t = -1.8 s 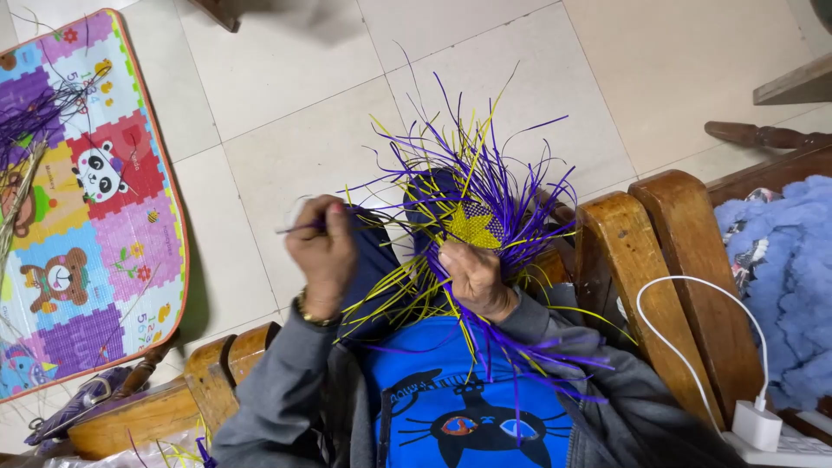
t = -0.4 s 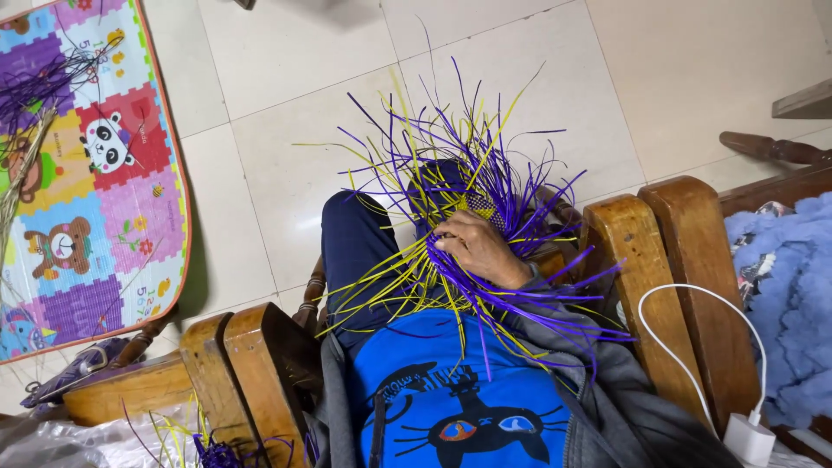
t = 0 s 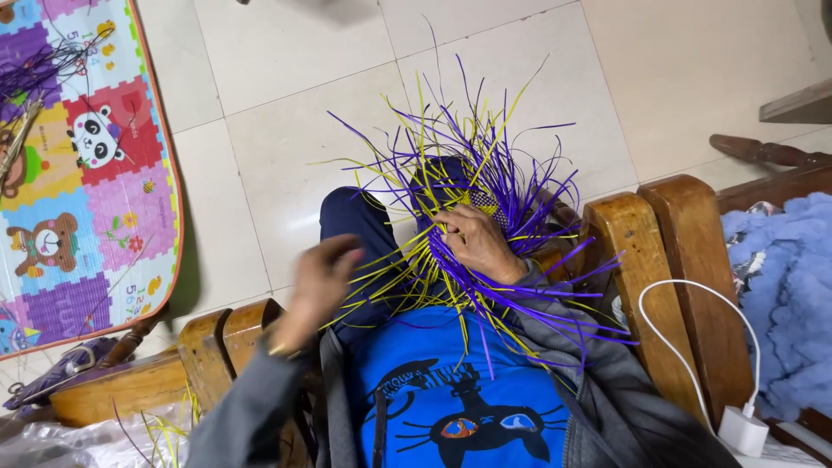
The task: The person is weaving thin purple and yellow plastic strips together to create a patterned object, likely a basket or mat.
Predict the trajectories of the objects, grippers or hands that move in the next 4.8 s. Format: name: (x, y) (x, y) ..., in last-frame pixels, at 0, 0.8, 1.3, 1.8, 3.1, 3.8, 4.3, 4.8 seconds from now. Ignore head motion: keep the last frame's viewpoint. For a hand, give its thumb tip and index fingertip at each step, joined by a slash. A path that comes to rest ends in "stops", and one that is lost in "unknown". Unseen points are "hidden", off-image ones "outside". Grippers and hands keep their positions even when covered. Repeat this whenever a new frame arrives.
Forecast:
left hand: (356, 253)/(358, 241) (433, 237)/(439, 240) (432, 241)/(436, 240) (430, 242)/(432, 243) (437, 231)/(437, 231) (442, 231)/(439, 240) (436, 232)/(439, 233) (435, 232)/(439, 237)
right hand: (446, 233)/(434, 218) (455, 231)/(430, 225) (454, 240)/(429, 222) (440, 231)/(419, 227) (444, 225)/(432, 219) (451, 221)/(442, 222) (443, 224)/(436, 222) (451, 233)/(438, 233)

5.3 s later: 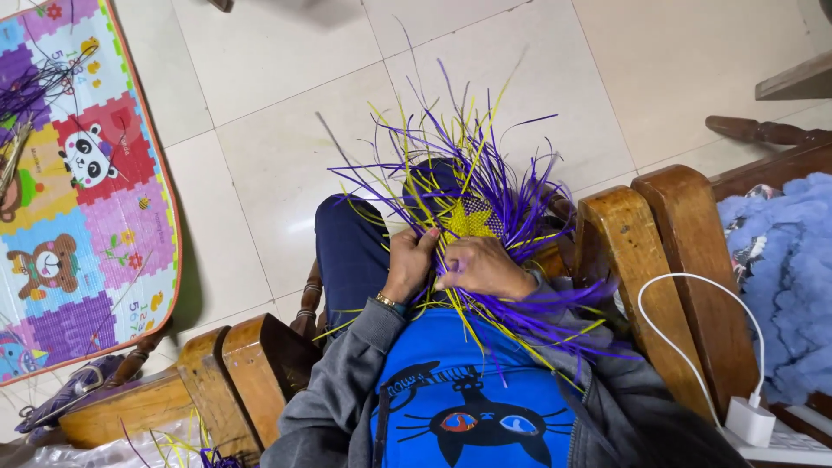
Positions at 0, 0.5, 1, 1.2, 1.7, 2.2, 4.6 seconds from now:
left hand: (435, 229)/(438, 241) (439, 226)/(440, 233) (426, 216)/(426, 220) (396, 176)/(395, 179) (240, 122)/(218, 114) (190, 329)/(187, 306) unknown

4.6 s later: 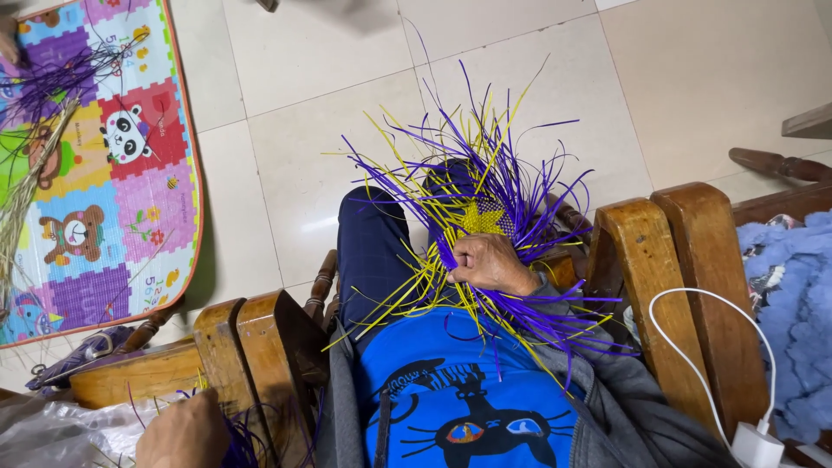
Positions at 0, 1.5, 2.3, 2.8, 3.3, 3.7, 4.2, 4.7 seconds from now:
single purple plastic strip: hidden hidden (462, 218) (478, 184) (443, 219) (448, 240) (431, 242) (443, 220)
right hand: (451, 276)/(468, 267) (448, 253)/(474, 197) (461, 233)/(463, 213) (568, 170)/(560, 170) (519, 203)/(506, 207) (467, 235)/(452, 233) (547, 159)/(533, 157) (476, 205)/(459, 205)

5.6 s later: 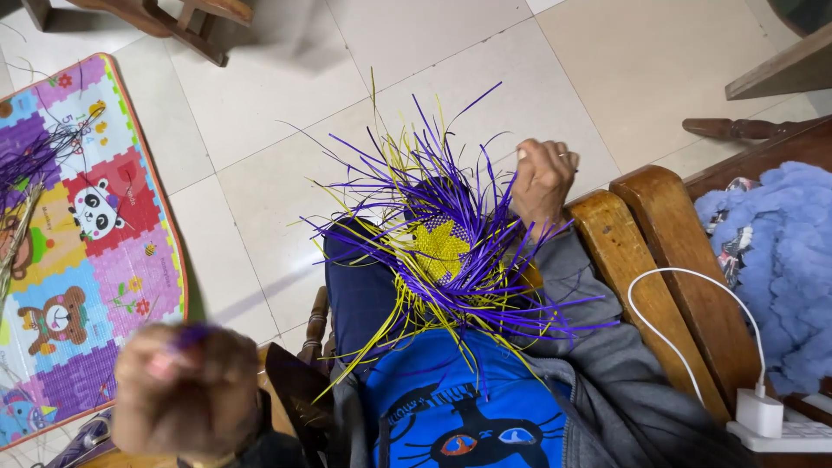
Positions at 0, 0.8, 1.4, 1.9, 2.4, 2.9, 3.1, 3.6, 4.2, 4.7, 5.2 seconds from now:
purple and yellow woven piece: (438, 250) (438, 250) (438, 250) (438, 250) (450, 245) (458, 244) stops
single purple plastic strip: (345, 252) (385, 209) (354, 193) (384, 265) hidden hidden hidden hidden hidden hidden hidden
left hand: (175, 358)/(191, 364) (363, 192)/(370, 191) (227, 203)/(241, 203) (373, 266)/(377, 269) (423, 250)/(422, 255) (438, 237)/(441, 242) (435, 243)/(438, 248) (436, 248)/(439, 252) (432, 240)/(439, 244) (432, 246)/(437, 252) (437, 247)/(441, 251)
right hand: (530, 153)/(520, 152) (442, 243)/(441, 252) (479, 206)/(478, 213) (444, 228)/(458, 223) (444, 265)/(447, 251) (439, 264)/(444, 255) (451, 257)/(445, 258) (451, 246)/(442, 250) (447, 247)/(451, 251) (464, 298)/(476, 303) (437, 245)/(430, 243)

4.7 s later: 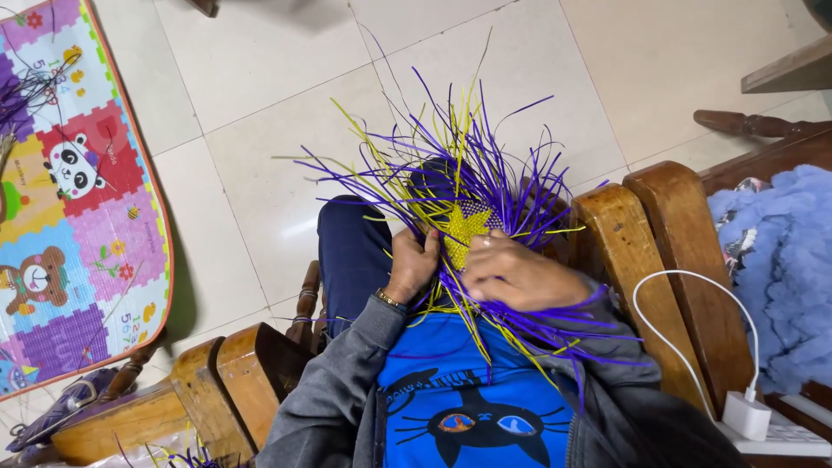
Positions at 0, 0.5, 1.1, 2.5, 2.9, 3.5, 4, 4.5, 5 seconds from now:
left hand: (432, 230)/(437, 236) (436, 230)/(441, 235) (435, 218)/(434, 221) (442, 215)/(417, 212) (445, 217)/(445, 210) (434, 221)/(430, 230) (456, 226)/(455, 226) (457, 228)/(454, 222) (451, 229)/(451, 224)
right hand: (467, 291)/(478, 296) (439, 231)/(432, 228) (446, 234)/(435, 235) (457, 226)/(457, 229) (460, 230)/(459, 225) (460, 229)/(460, 228) (458, 230)/(461, 232) (456, 228)/(458, 229) (454, 228)/(440, 217)

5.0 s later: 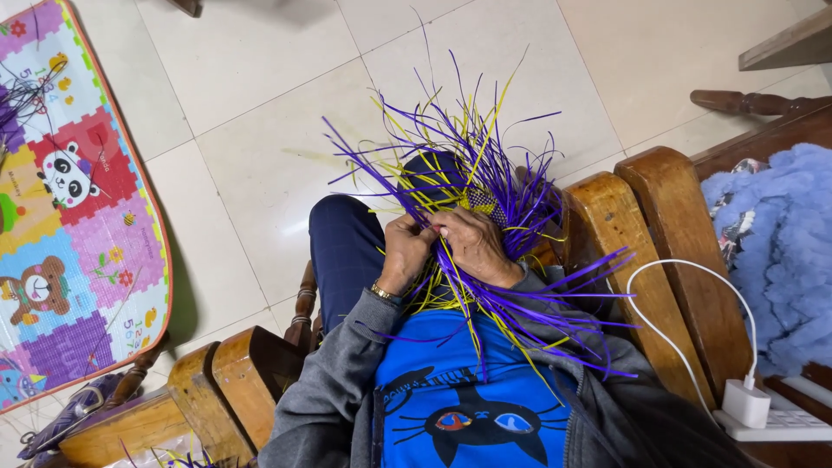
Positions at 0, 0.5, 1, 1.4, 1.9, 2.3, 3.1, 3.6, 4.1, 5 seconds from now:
left hand: (442, 225)/(441, 219) (441, 226)/(440, 223) (437, 221)/(440, 228) (434, 229)/(436, 235) (436, 225)/(437, 231) (432, 221)/(434, 227) (434, 218)/(437, 227) (434, 224)/(435, 232) (439, 220)/(440, 231) (428, 232)/(430, 239)
right hand: (443, 224)/(428, 214) (447, 234)/(436, 235) (460, 228)/(455, 235) (444, 228)/(437, 237) (438, 232)/(439, 226) (546, 266)/(539, 273) (475, 233)/(472, 229) (596, 276)/(582, 296) (438, 249)/(436, 231) (451, 227)/(436, 218)

